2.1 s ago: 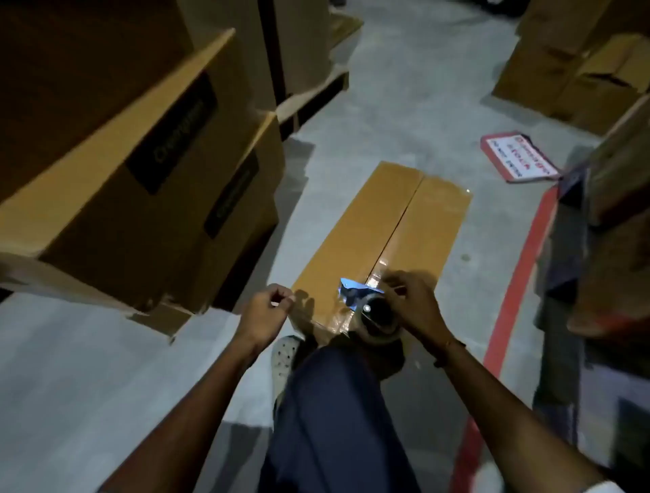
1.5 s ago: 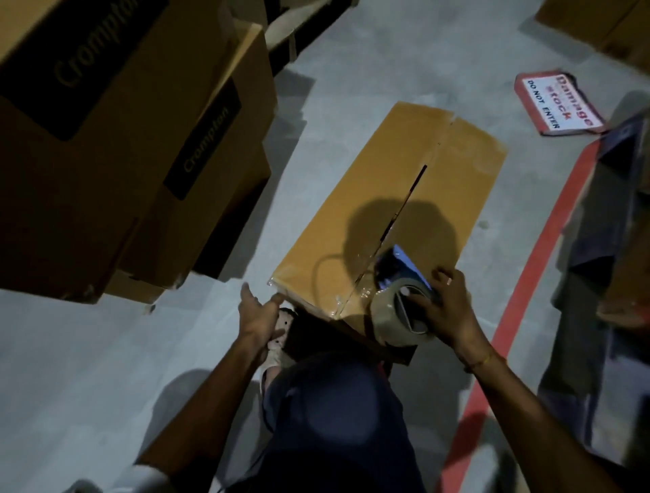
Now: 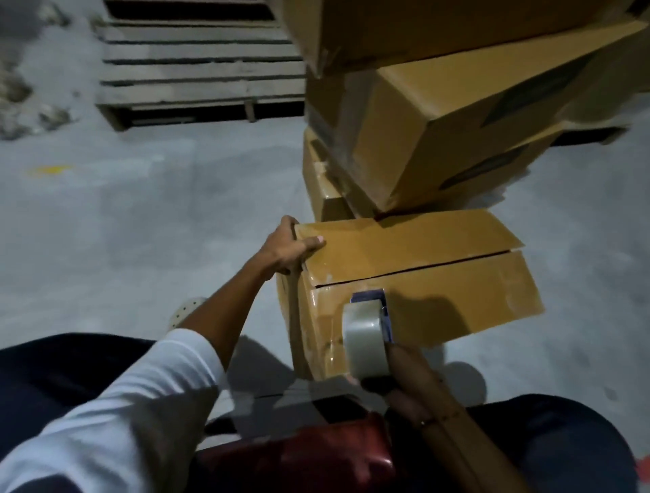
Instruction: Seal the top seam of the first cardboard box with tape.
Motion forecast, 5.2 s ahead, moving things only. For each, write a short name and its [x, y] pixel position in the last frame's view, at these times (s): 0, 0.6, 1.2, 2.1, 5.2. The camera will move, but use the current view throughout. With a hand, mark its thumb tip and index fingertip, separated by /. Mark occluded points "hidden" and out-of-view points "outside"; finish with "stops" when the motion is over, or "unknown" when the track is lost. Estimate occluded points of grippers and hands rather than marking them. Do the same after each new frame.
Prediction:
long brown cardboard box: [411, 280] [298, 280] [285, 312] [289, 289] [289, 289]
blue tape dispenser with clear tape roll: [368, 333] [181, 334] [259, 364] [269, 308] hidden
left hand: [325, 236]/[300, 225] [179, 245]/[161, 231] [144, 335]/[136, 305] [176, 311]/[167, 277] unknown
right hand: [364, 348]/[356, 343] [191, 335]/[179, 329] [259, 364]/[271, 364] [266, 306]/[275, 295] unknown

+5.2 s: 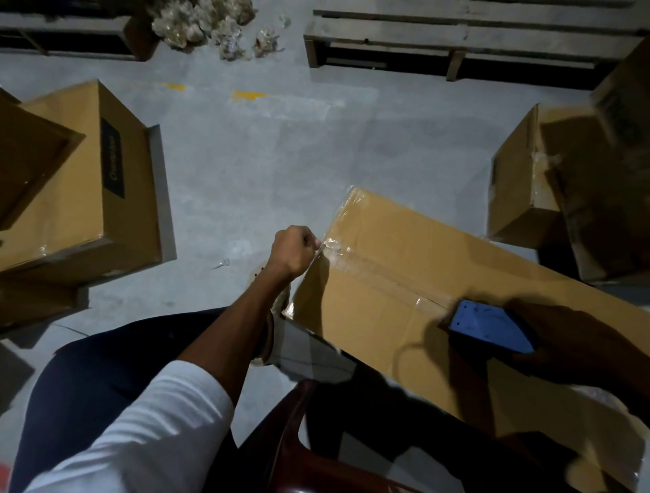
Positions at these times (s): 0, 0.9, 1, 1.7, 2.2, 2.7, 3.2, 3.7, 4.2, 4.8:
long brown cardboard box: [477, 325] [477, 325] [477, 325] [477, 325] [477, 325] [477, 325] [477, 325] [477, 325] [412, 275] [413, 273]
blue tape dispenser with clear tape roll: hidden hidden hidden [480, 325] [478, 323] [484, 324] [536, 351] [534, 346] [456, 299] [569, 363]

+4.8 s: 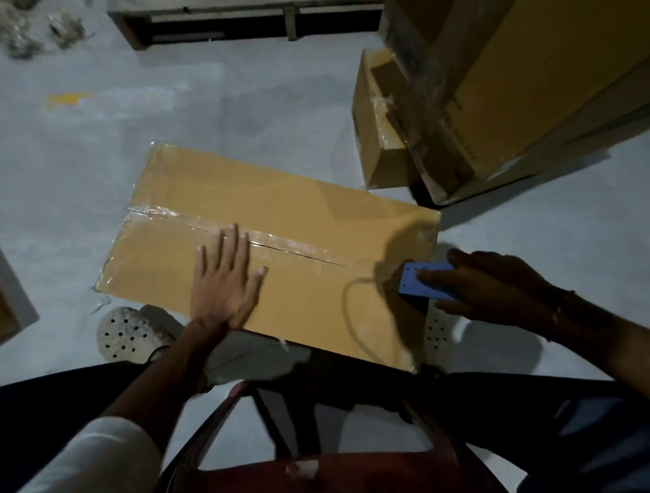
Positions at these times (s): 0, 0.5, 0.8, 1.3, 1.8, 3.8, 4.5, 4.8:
long brown cardboard box: [276, 249] [278, 250] [237, 228] [193, 202] [196, 198] [253, 203] stops
blue tape dispenser with clear tape roll: [427, 282] [433, 282] [379, 273] [358, 284] [366, 299] [214, 280] [214, 324] [257, 344]
left hand: [259, 266]/[243, 234] [433, 328]/[389, 267] [370, 316]/[340, 252] [309, 300]/[290, 240] [326, 260]/[310, 218] [250, 313]/[273, 348] [177, 308]/[176, 309] [83, 339]/[84, 359]
right hand: [433, 305]/[414, 265] [440, 302]/[421, 263] [389, 298]/[370, 259] [359, 304]/[353, 269] [351, 299]/[355, 285] [201, 251]/[191, 230] [203, 342]/[178, 289] [275, 364]/[244, 321]

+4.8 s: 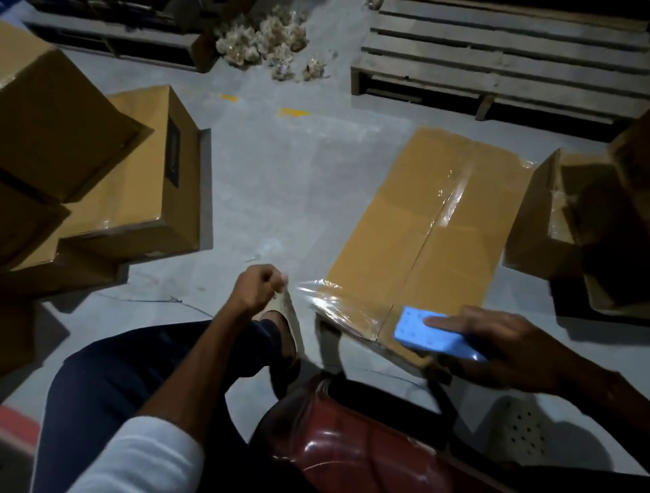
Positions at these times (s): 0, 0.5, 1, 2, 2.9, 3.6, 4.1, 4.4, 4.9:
blue tape dispenser with clear tape roll: [435, 338] [432, 374] [433, 375] [427, 372] [468, 395] [482, 402] [492, 410] [491, 409] [482, 404]
left hand: [284, 275]/[282, 288] [304, 295]/[302, 308] [305, 297]/[303, 310] [288, 291]/[286, 293] [371, 319]/[326, 282] [378, 321]/[338, 280] [418, 348]/[381, 295] [418, 346]/[381, 294] [432, 366]/[410, 297]
right hand: [447, 360]/[428, 317] [446, 407]/[424, 355] [450, 417]/[429, 369] [435, 401]/[419, 356] [477, 420]/[454, 370] [484, 421]/[471, 384] [505, 441]/[481, 382] [504, 438]/[479, 383] [491, 424]/[474, 379]

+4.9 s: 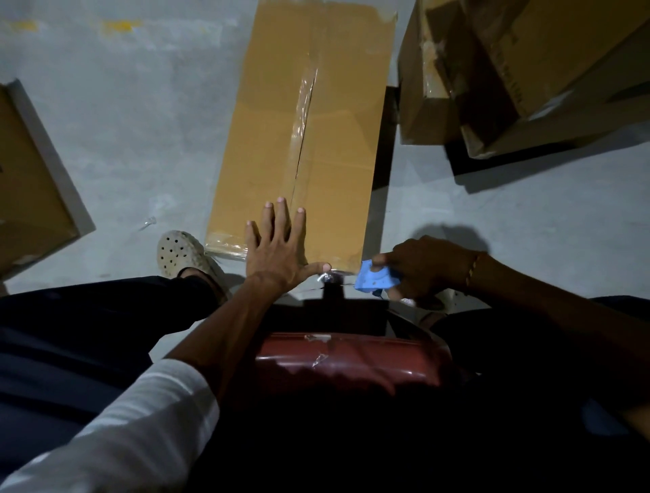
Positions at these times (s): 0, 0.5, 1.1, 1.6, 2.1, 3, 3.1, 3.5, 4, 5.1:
long brown cardboard box: [304, 132] [304, 132] [304, 132] [304, 132] [290, 115] [217, 144] [217, 152] [180, 176] [129, 246] [141, 244]
blue tape dispenser with clear tape roll: [379, 278] [380, 240] [324, 195] [314, 190] [311, 192] [282, 186] [308, 171] [317, 160] [301, 191] [275, 252]
left hand: [332, 264]/[297, 206] [283, 261]/[254, 200] [282, 234]/[255, 235] [299, 260]/[302, 271] [197, 191]/[189, 205] [268, 172]/[247, 127] [288, 178]/[265, 121] [228, 223]/[229, 162] [197, 264]/[203, 254] [209, 171]/[216, 194]
right hand: [387, 292]/[370, 260] [375, 243]/[360, 214] [321, 182]/[318, 165] [312, 170]/[310, 161] [309, 172]/[307, 165] [287, 169]/[282, 165] [313, 153]/[308, 156] [326, 137]/[318, 135] [313, 162]/[288, 156] [279, 286]/[254, 216]

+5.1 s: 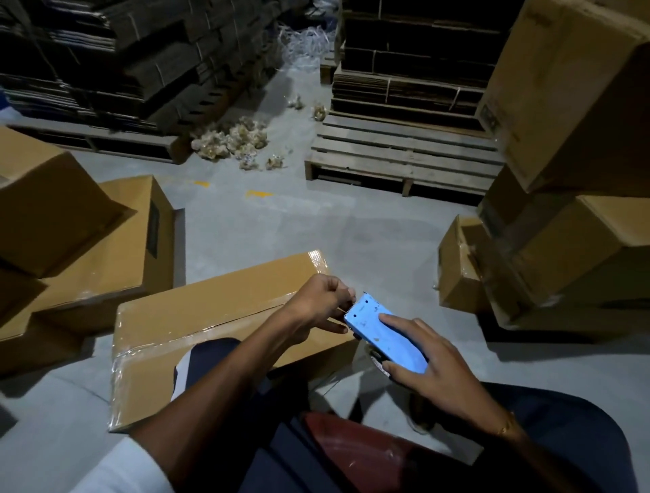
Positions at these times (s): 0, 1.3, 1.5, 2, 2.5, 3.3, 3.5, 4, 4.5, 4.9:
blue tape dispenser with clear tape roll: [387, 341] [387, 360] [385, 358] [380, 312] [358, 323] [357, 312] stops
left hand: [352, 289]/[351, 302] [342, 304]/[340, 330] [352, 300]/[353, 328] [327, 257]/[327, 265] [318, 244]/[316, 249] [322, 241]/[318, 244] [322, 241]/[318, 244] [320, 242]/[317, 244] stops
right hand: [383, 364]/[381, 317] [387, 361]/[384, 322] [383, 365]/[380, 325] [378, 330]/[378, 294] [353, 334]/[355, 319] [352, 322]/[355, 298] stops

